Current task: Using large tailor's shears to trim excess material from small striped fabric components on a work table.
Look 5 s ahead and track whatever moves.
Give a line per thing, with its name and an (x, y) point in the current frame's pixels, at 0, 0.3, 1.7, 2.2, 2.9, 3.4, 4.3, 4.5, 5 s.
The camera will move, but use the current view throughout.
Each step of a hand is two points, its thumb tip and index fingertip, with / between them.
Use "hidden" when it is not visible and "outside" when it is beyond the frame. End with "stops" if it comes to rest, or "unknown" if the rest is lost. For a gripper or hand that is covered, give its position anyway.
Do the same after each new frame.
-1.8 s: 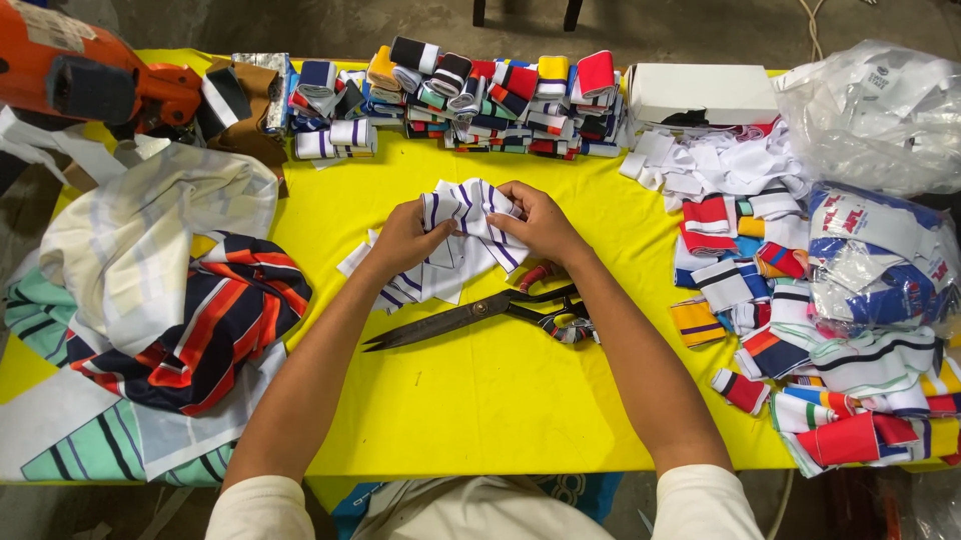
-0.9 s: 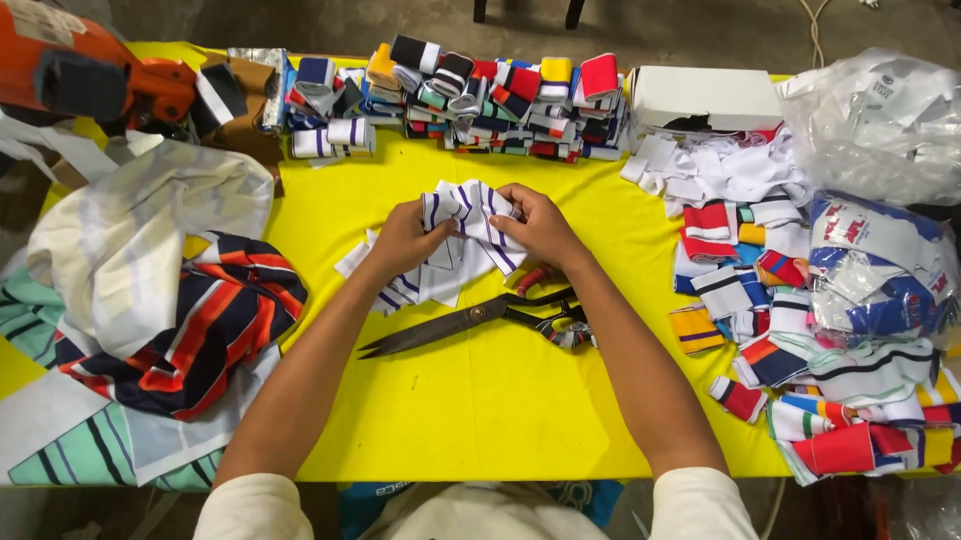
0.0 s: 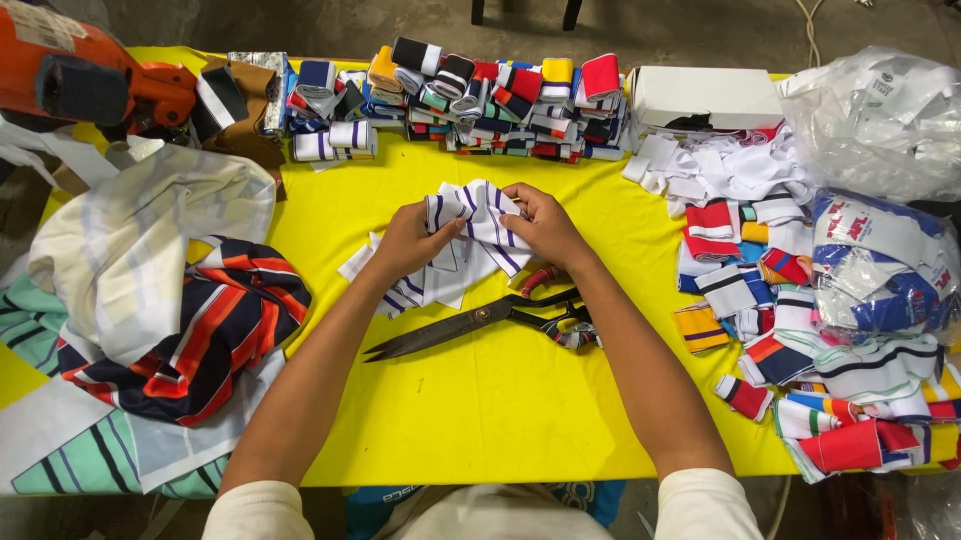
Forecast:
white fabric piece with purple stripes: (475, 218) (478, 211) (494, 191) (513, 193) (516, 187) (469, 139) (441, 173) (441, 168) (425, 146)
large black tailor's shears: (493, 312) (493, 312) (493, 312) (493, 312) (493, 312) (493, 312) (499, 307) (501, 303) (539, 229)
left hand: (462, 221)/(451, 213) (452, 207)/(450, 208) (480, 182)/(481, 149) (486, 167)/(479, 152) (498, 190)/(492, 161) (487, 174)/(482, 139) (416, 130)/(419, 132) (433, 134)/(410, 112) (440, 166)/(403, 109)
right hand: (505, 219)/(494, 197) (512, 220)/(501, 191) (534, 186)/(521, 149) (550, 173)/(546, 128) (562, 165)/(562, 119) (537, 150)/(524, 120) (580, 315)/(537, 286) (574, 309)/(541, 285) (572, 303)/(561, 286)

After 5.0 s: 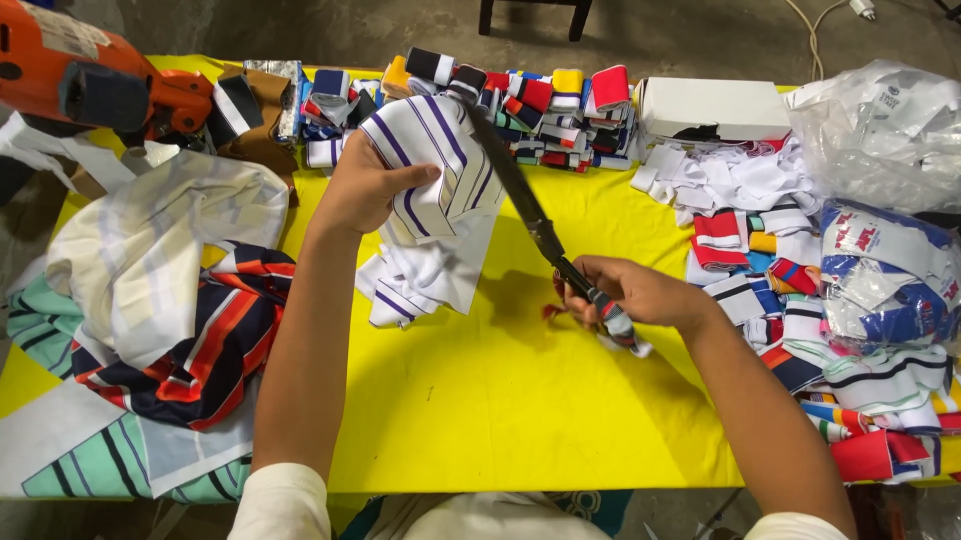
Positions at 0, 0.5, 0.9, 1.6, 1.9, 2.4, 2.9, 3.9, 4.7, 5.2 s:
white fabric piece with purple stripes: (435, 158) (423, 134) (427, 145) (435, 165) (433, 167) (433, 166) (430, 168) (408, 148) (509, 232) (497, 180)
large black tailor's shears: (547, 240) (541, 279) (526, 274) (500, 254) (499, 254) (499, 253) (502, 253) (561, 286) (538, 299) (538, 299)
left hand: (451, 177)/(414, 121) (451, 173)/(408, 100) (453, 184)/(420, 103) (472, 212)/(436, 135) (462, 204)/(437, 125) (472, 216)/(433, 132) (467, 221)/(432, 133) (415, 212)/(395, 122) (484, 185)/(505, 205) (487, 185)/(494, 157)
right hand: (579, 314)/(568, 296) (591, 362)/(557, 343) (556, 358)/(542, 337) (510, 336)/(515, 311) (518, 325)/(517, 321) (511, 324)/(518, 316) (517, 324)/(524, 324) (583, 350)/(587, 317) (532, 244)/(527, 208) (561, 218)/(538, 210)

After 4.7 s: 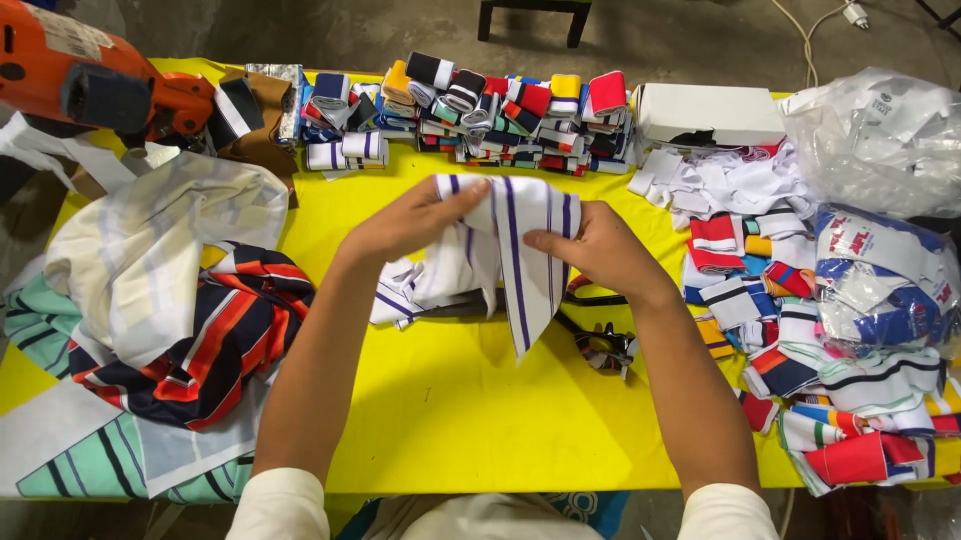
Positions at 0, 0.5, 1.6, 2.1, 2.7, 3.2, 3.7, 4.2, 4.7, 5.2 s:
white fabric piece with purple stripes: (508, 233) (496, 181) (541, 225) (506, 218) (491, 226) (476, 212) (461, 204) (435, 180) (387, 162) (396, 159)
large black tailor's shears: (541, 305) (541, 305) (541, 305) (541, 305) (535, 294) (535, 293) (542, 279) (590, 215) (518, 230) (506, 248)
left hand: (483, 186)/(504, 206) (487, 186)/(493, 159) (480, 175)/(514, 180) (505, 212)/(484, 175) (463, 232)/(442, 198) (458, 220)/(431, 182) (425, 169)/(432, 165) (377, 112)/(387, 125) (354, 97)/(338, 88) (390, 104)/(374, 108)
right hand: (530, 245)/(525, 209) (559, 219)/(537, 211) (583, 197)/(566, 182) (570, 223)/(568, 194) (607, 349)/(587, 293) (606, 316)/(586, 296) (609, 304)/(587, 279) (647, 284)/(618, 264) (576, 317)/(533, 307) (554, 320)/(525, 321)

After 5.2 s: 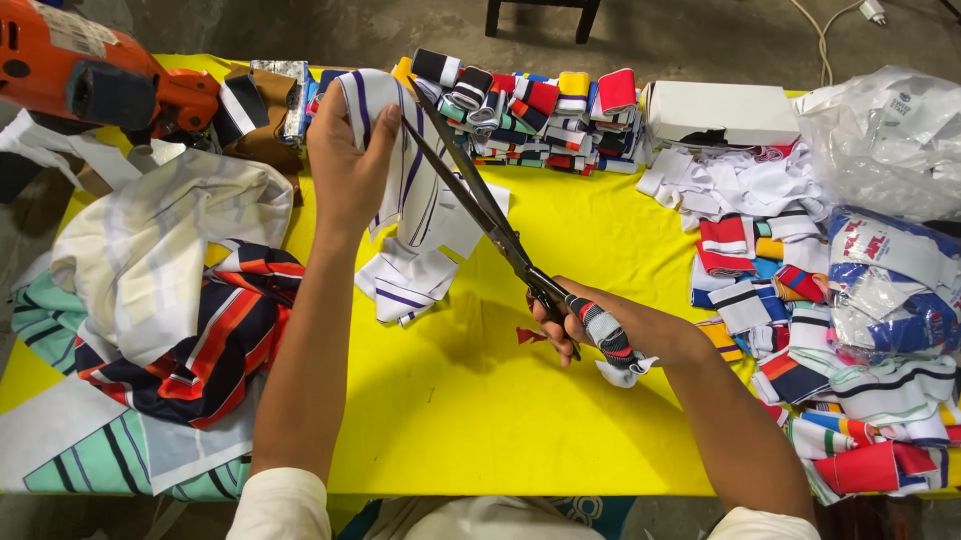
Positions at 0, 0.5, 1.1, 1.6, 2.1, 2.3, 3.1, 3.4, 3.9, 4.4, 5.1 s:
white fabric piece with purple stripes: (402, 158) (397, 157) (407, 138) (428, 182) (435, 181) (437, 165) (466, 185) (453, 183) (453, 165) (449, 168) (445, 165)
large black tailor's shears: (512, 251) (502, 256) (490, 255) (494, 259) (504, 263) (503, 266) (502, 263) (497, 261) stops
left hand: (396, 102)/(381, 107) (393, 103)/(364, 89) (427, 122)/(358, 92) (408, 100)/(405, 135) (418, 128)/(408, 120) (427, 130)/(397, 100) (434, 130)/(451, 144) (413, 129)/(431, 127) (417, 133)/(405, 113) (411, 134)/(402, 112) (406, 132)/(400, 109)
right hand: (560, 323)/(531, 322) (558, 326)/(527, 326) (522, 325)/(500, 327) (505, 344)/(508, 334) (524, 337)/(521, 336) (535, 347)/(519, 340) (510, 346)/(514, 324) (513, 341)/(510, 330) (516, 343)/(514, 338) (519, 348)/(517, 343) (512, 342)/(520, 347)

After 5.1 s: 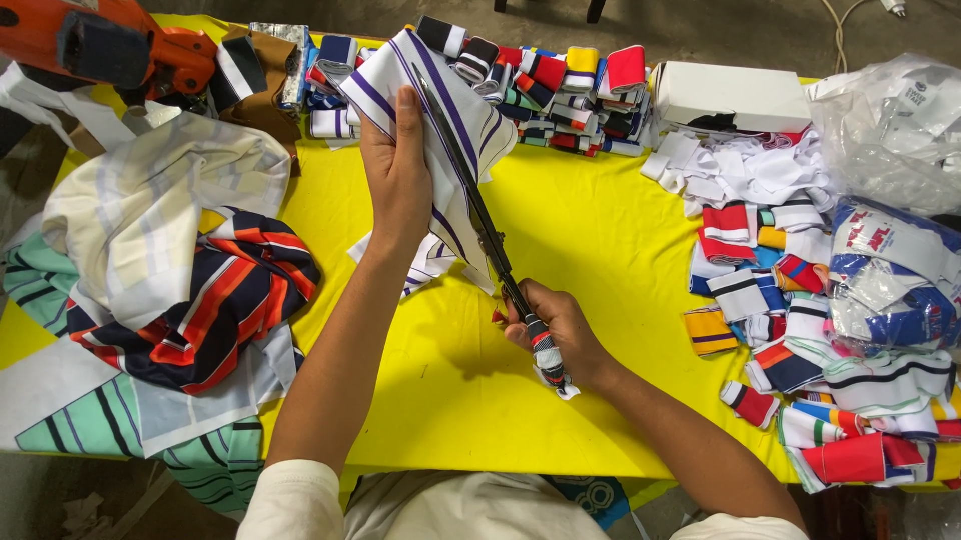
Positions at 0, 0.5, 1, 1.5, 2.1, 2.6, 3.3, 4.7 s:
white fabric piece with purple stripes: (444, 138) (445, 134) (460, 140) (483, 145) (465, 151) (427, 137) (481, 146) (470, 138)
large black tailor's shears: (490, 237) (490, 235) (501, 238) (515, 240) (511, 236) (485, 248) (506, 245) (503, 238)
left hand: (405, 100)/(400, 77) (409, 100)/(398, 77) (439, 114)/(426, 83) (469, 128)/(471, 102) (453, 111)/(448, 93) (412, 96)/(396, 77) (470, 134)/(453, 88) (445, 125)/(424, 73)
right hand: (506, 321)/(514, 327) (505, 321)/(518, 326) (512, 323)/(526, 328) (511, 328)/(518, 321) (527, 327)/(526, 323) (509, 336)/(509, 332) (503, 333)/(495, 317) (508, 322)/(511, 326)

